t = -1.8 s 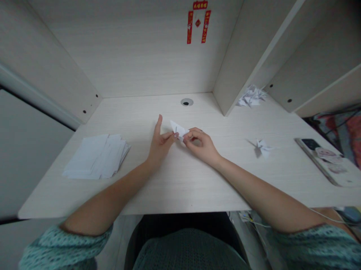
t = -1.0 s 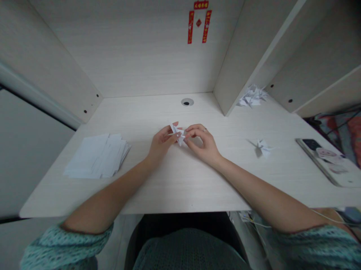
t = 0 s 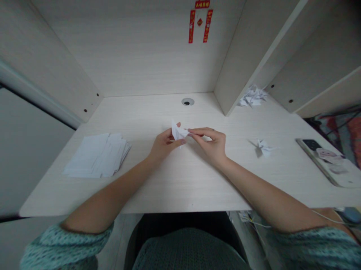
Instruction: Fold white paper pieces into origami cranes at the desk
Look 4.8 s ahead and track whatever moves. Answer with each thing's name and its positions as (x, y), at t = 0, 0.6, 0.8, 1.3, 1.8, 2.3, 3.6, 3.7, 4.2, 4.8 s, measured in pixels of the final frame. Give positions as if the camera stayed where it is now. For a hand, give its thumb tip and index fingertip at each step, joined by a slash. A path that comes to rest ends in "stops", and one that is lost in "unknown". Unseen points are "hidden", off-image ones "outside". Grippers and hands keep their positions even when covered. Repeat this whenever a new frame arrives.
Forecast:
left hand: (187, 140)/(181, 124) (182, 135)/(183, 135) (180, 138)/(182, 140) (179, 139)/(175, 122) (180, 137)/(176, 124) (177, 136)/(178, 130) (183, 138)/(178, 127) (184, 140)/(178, 127) (181, 143)/(179, 127) (185, 141)/(183, 127)
right hand: (191, 134)/(188, 132) (190, 138)/(184, 127) (183, 145)/(182, 129) (186, 142)/(182, 131) (187, 142)/(182, 132) (187, 141)/(182, 134) (186, 136)/(181, 129) (184, 138)/(179, 136) (182, 142)/(178, 138) (187, 137)/(182, 135)

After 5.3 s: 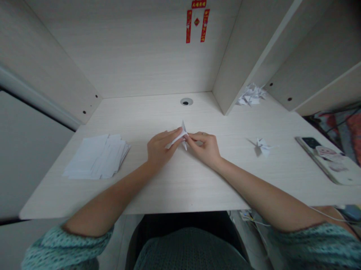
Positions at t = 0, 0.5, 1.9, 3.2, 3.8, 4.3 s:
left hand: (182, 140)/(183, 130) (182, 141)/(181, 133) (179, 142)/(184, 132) (182, 142)/(183, 133) (176, 142)/(185, 137) (180, 138)/(175, 120)
right hand: (186, 138)/(182, 138) (185, 139)/(180, 140) (184, 137)/(186, 148) (184, 138)/(181, 148) (185, 140)/(184, 152) (185, 137)/(182, 142)

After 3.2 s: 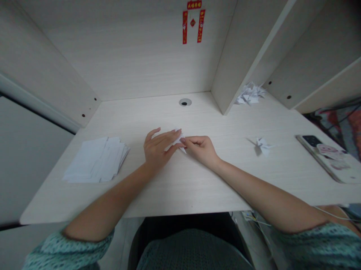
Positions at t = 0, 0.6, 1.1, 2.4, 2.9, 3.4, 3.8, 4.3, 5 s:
white folded origami paper: (180, 140) (180, 144) (178, 138) (180, 139) (181, 140) (181, 138) (182, 140) (180, 146) (180, 149)
left hand: (181, 143)/(182, 135) (175, 143)/(184, 139) (179, 139)/(174, 121) (180, 138)/(180, 133) (181, 140)/(180, 138) (181, 138)/(177, 128) (184, 141)/(184, 141) (181, 139)/(179, 145) (178, 137)/(178, 143)
right hand: (183, 140)/(180, 149) (184, 141)/(184, 153) (184, 138)/(182, 143) (183, 142)/(181, 135) (185, 142)/(183, 137) (184, 137)/(184, 135) (184, 139)/(184, 133) (181, 145)/(179, 134) (177, 149)/(180, 154)

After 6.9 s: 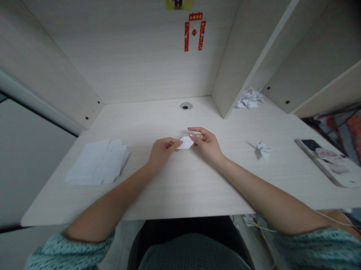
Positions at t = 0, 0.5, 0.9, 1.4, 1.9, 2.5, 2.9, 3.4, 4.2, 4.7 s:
left hand: (183, 142)/(182, 146) (181, 140)/(181, 143) (183, 143)/(181, 142) (184, 142)/(185, 143) (178, 137)/(183, 139) (179, 137)/(184, 137) (180, 137)/(185, 138) (180, 138)/(185, 140) (180, 142)/(181, 140) (181, 141)/(179, 140)
right hand: (189, 135)/(187, 131) (197, 128)/(193, 125) (186, 139)/(185, 140) (186, 139)/(183, 131) (183, 144)/(183, 138) (184, 143)/(182, 139) (184, 144)/(182, 139) (184, 142)/(182, 140) (185, 142)/(184, 139) (186, 140)/(185, 139)

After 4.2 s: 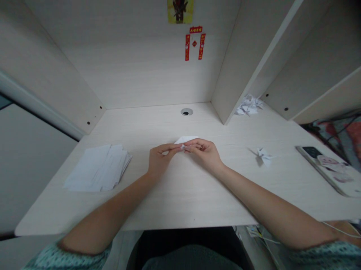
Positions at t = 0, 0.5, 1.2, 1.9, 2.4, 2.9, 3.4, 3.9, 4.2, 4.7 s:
left hand: (181, 148)/(182, 146) (181, 147)/(180, 147) (180, 147)/(179, 142) (182, 147)/(180, 141) (182, 146)/(180, 139) (182, 146)/(180, 139) (184, 148)/(180, 138) (184, 148)/(181, 140) (184, 148)/(181, 140) (187, 151)/(185, 152)
right hand: (186, 148)/(185, 145) (187, 146)/(186, 145) (189, 144)/(188, 142) (190, 143)/(190, 141) (191, 143)/(190, 141) (190, 142)/(190, 140) (188, 145)/(187, 141) (188, 146)/(193, 145) (188, 145)/(196, 146) (189, 144)/(198, 147)

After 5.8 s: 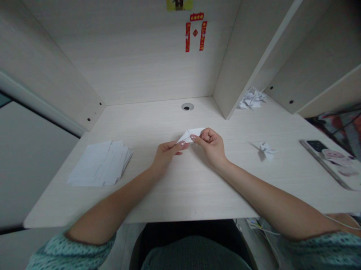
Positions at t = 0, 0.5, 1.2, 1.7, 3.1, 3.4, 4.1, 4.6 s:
white folded origami paper: (189, 136) (190, 135) (188, 137) (189, 137) (183, 139) stops
left hand: (185, 143)/(188, 143) (188, 146)/(188, 147) (189, 147)/(189, 147) (186, 143)/(185, 149) (183, 140)/(180, 136) (182, 140)/(180, 134) (182, 144)/(183, 135) (183, 145)/(184, 140)
right hand: (192, 137)/(204, 141) (193, 136)/(203, 138) (191, 137)/(201, 139) (188, 142)/(201, 141) (184, 146)/(185, 140) (185, 146)/(184, 140) (187, 144)/(186, 139) (188, 143)/(186, 142)

